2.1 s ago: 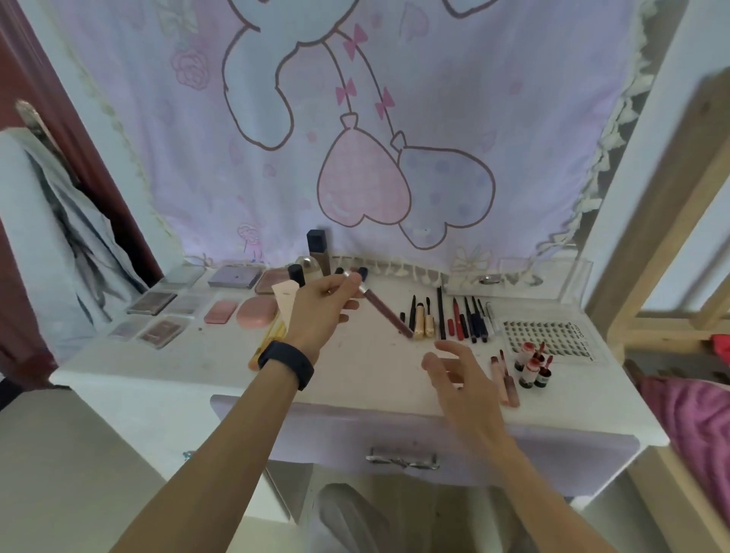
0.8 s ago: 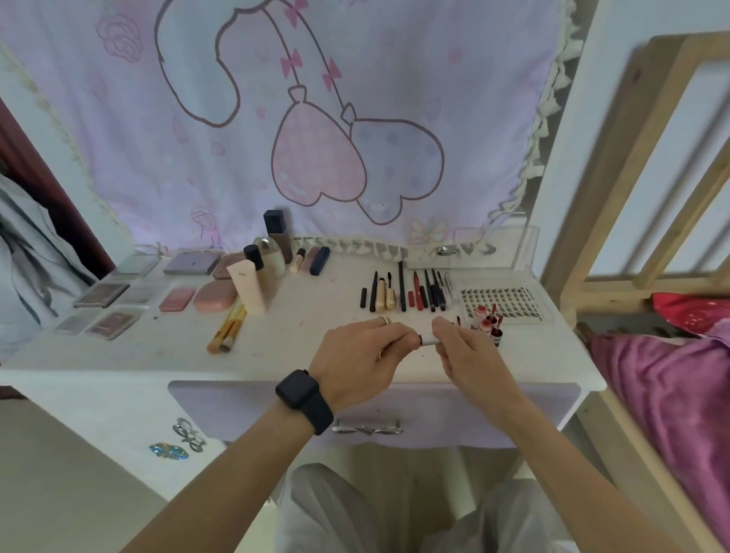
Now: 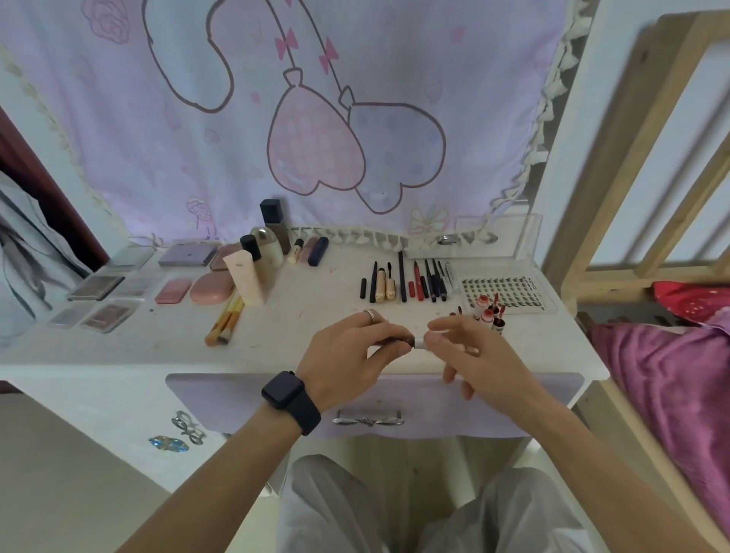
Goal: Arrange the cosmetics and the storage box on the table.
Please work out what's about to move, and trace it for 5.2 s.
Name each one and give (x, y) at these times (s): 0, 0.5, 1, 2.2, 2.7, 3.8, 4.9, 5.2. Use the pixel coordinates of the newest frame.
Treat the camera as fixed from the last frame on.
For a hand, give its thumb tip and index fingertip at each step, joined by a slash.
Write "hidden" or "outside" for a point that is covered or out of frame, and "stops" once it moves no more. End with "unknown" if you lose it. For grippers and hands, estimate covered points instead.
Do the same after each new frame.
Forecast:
slim dark red lip gloss tube: (399, 342) (396, 340) (394, 337) (382, 334) (378, 331) (376, 322) (342, 303) (333, 302)
lip gloss wand with white cap: (423, 341) (422, 342) (434, 338) (456, 326) (454, 335) (466, 333) (365, 291) (356, 292)
left hand: (405, 341)/(413, 335) (400, 342)/(406, 335) (399, 337)/(404, 330) (389, 330)/(394, 330) (389, 332)/(397, 326) (388, 323)/(394, 316) (366, 305)/(369, 304) (356, 299)/(359, 304)
right hand: (428, 334)/(426, 333) (427, 327)/(421, 345) (433, 336)/(432, 332) (470, 324)/(464, 318) (469, 334)/(466, 327) (494, 333)/(490, 329) (372, 319)/(364, 316) (358, 318)/(356, 314)

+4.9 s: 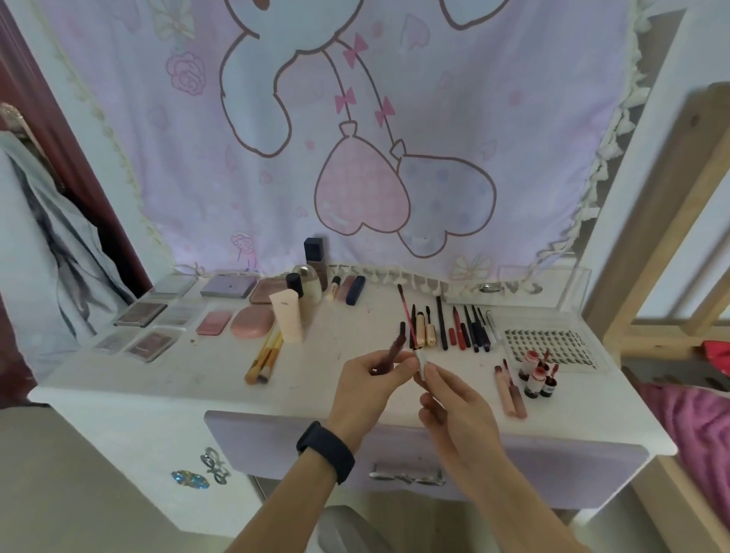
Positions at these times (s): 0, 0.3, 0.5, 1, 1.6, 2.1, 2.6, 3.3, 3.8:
slim dark red lip gloss tube: (391, 353) (380, 351) (381, 351) (393, 359) (445, 393) (462, 389) (477, 390) stops
lip gloss wand with white cap: (415, 342) (405, 343) (403, 341) (449, 381) (486, 394) (483, 393) (487, 392) stops
left hand: (416, 357)/(419, 357) (405, 350)/(407, 354) (402, 347)/(405, 356) (403, 360)/(407, 368) (452, 384)/(447, 378) (468, 376)/(453, 378) (491, 382)/(474, 385) (491, 382)/(475, 381) (495, 384)/(478, 389)
right hand: (422, 373)/(412, 368) (407, 370)/(402, 364) (404, 368)/(403, 365) (445, 402)/(454, 394) (487, 413)/(494, 413) (486, 419)/(499, 410) (490, 434)/(498, 422) stops

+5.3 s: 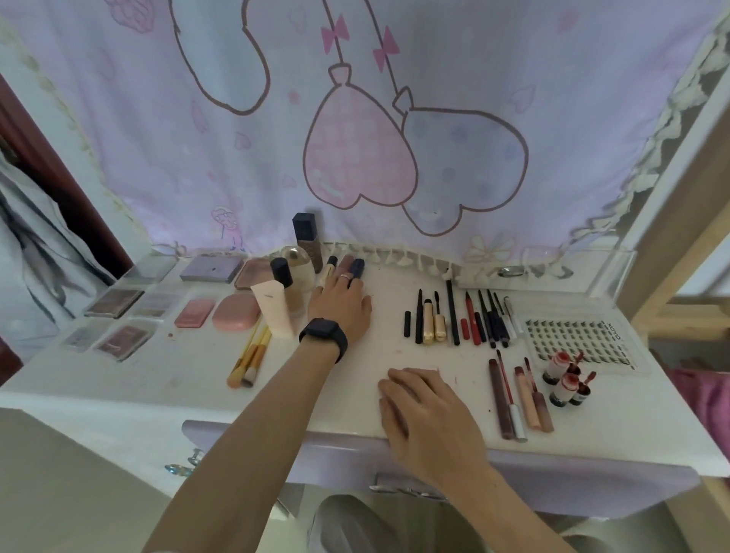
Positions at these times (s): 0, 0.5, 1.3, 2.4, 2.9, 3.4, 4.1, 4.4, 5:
navy lipstick: (356, 269) (369, 298) (483, 415) (474, 413) (534, 428) (578, 413) (574, 412) stops
navy lipstick cap: hidden hidden (517, 425) (536, 435) (643, 483) (613, 423) (595, 416) stops
left hand: (365, 294)/(357, 273) (365, 304)/(359, 294) (482, 419)/(479, 397) (472, 427)/(469, 404) (535, 433)/(540, 415) (582, 410)/(576, 393) (580, 418)/(568, 400) (577, 415)/(566, 398) (586, 421)/(570, 399)
right hand: (385, 401)/(384, 382) (384, 400)/(382, 383) (512, 384)/(519, 443) (546, 442)/(524, 420) (642, 485)/(634, 472) (612, 430)/(606, 409) (594, 428)/(595, 403) (593, 426)/(592, 405) (591, 427)/(592, 407)

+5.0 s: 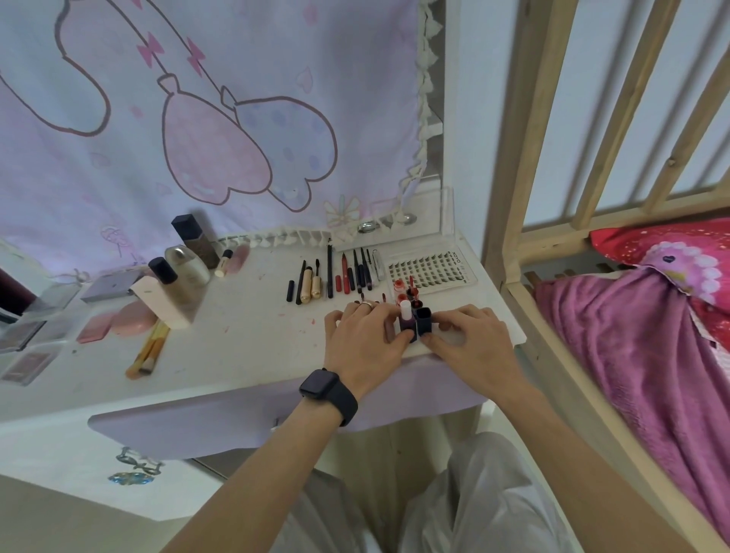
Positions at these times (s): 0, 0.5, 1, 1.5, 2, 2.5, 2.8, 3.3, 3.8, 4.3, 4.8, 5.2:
frosted pink lip gloss tube: (238, 259) (238, 259) (238, 259) (238, 259) (240, 278) (243, 304) (252, 327) (270, 316) (277, 338) (286, 324) (307, 336) (309, 337)
pink lip gloss applicator cap: hidden hidden hidden hidden hidden hidden (264, 323) (277, 326) (291, 330) (290, 323) hidden hidden
left hand: (409, 325)/(401, 312) (353, 327)/(348, 307) (238, 339)/(240, 320) (243, 283)/(244, 267) (234, 278)/(235, 267) (236, 289)/(236, 295) (221, 322)/(231, 310) (272, 324)/(277, 317) (287, 340)/(285, 310) (264, 325)/(269, 314) (290, 339)/(297, 333) (286, 328)/(294, 341)
right hand: (423, 331)/(427, 317) (435, 350)/(434, 331) (289, 377)/(283, 358) (255, 365)/(255, 348) (257, 361)/(256, 345) (252, 359)/(254, 345) (260, 317)/(268, 304) (285, 330)/(282, 334) (287, 312)/(289, 323) (294, 309)/(286, 323) (317, 311)/(313, 363) (318, 307)/(323, 351)

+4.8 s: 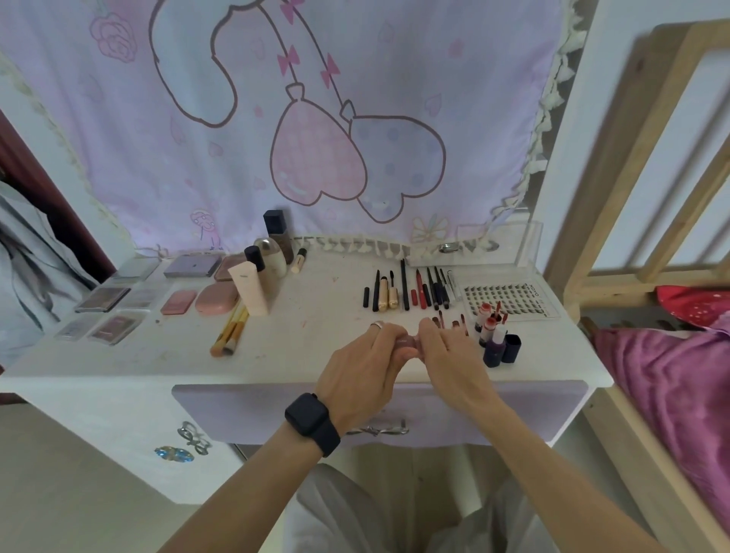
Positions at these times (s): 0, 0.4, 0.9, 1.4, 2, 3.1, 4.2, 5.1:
frosted pink lip gloss tube: (406, 342) (408, 344) (400, 340) (400, 334) (392, 337) (403, 346) (406, 345) (422, 342)
pink lip gloss applicator cap: hidden hidden hidden (415, 329) (410, 335) (423, 343) (431, 341) (443, 334)
left hand: (412, 342)/(398, 338) (405, 331)/(400, 345) (393, 317)/(403, 339) (408, 326)/(401, 336) (388, 326)/(394, 346) (396, 334)/(405, 352) (399, 338)/(407, 355) (418, 324)/(426, 355)
right hand: (419, 320)/(420, 369) (431, 316)/(418, 360) (408, 316)/(406, 344) (404, 332)/(402, 320) (408, 335)/(403, 325) (412, 342)/(413, 337) (427, 344)/(422, 332) (438, 322)/(435, 313)

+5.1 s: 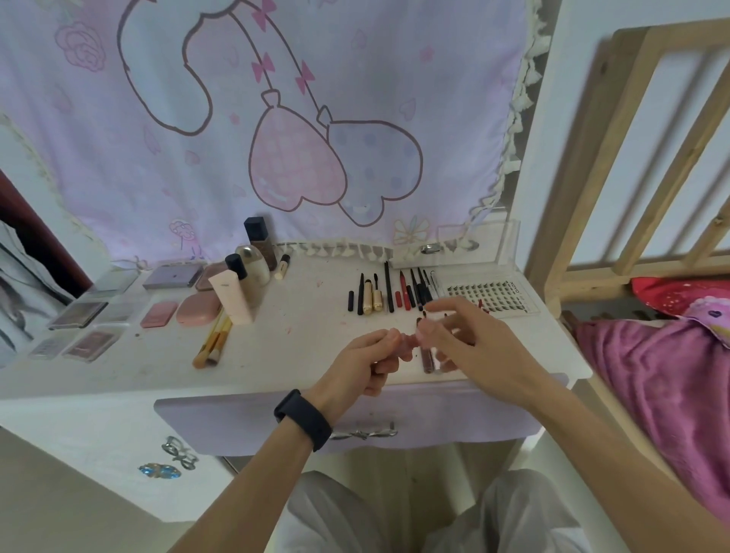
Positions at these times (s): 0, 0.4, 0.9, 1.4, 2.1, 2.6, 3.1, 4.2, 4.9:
frosted pink lip gloss tube: (405, 343) (394, 342) (388, 347) (390, 347) (393, 347) (375, 349) (381, 347) (471, 260) (507, 313)
pink lip gloss applicator cap: (425, 335) (420, 334) (419, 337) (420, 335) (426, 334) (433, 323) (426, 327) (586, 304) (522, 315)
left hand: (401, 326)/(409, 356) (387, 327)/(396, 361) (380, 329)/(390, 365) (384, 329)/(393, 363) (388, 329)/(398, 363) (372, 334)/(383, 358) (377, 332)/(385, 363) (509, 274)/(494, 269) (512, 317)/(500, 309)
right hand: (419, 323)/(417, 314) (416, 347)/(409, 333) (416, 347)/(404, 336) (413, 338)/(404, 330) (412, 334)/(410, 335) (424, 331)/(415, 319) (416, 332)/(407, 325) (594, 310)/(573, 320) (525, 314)/(519, 305)

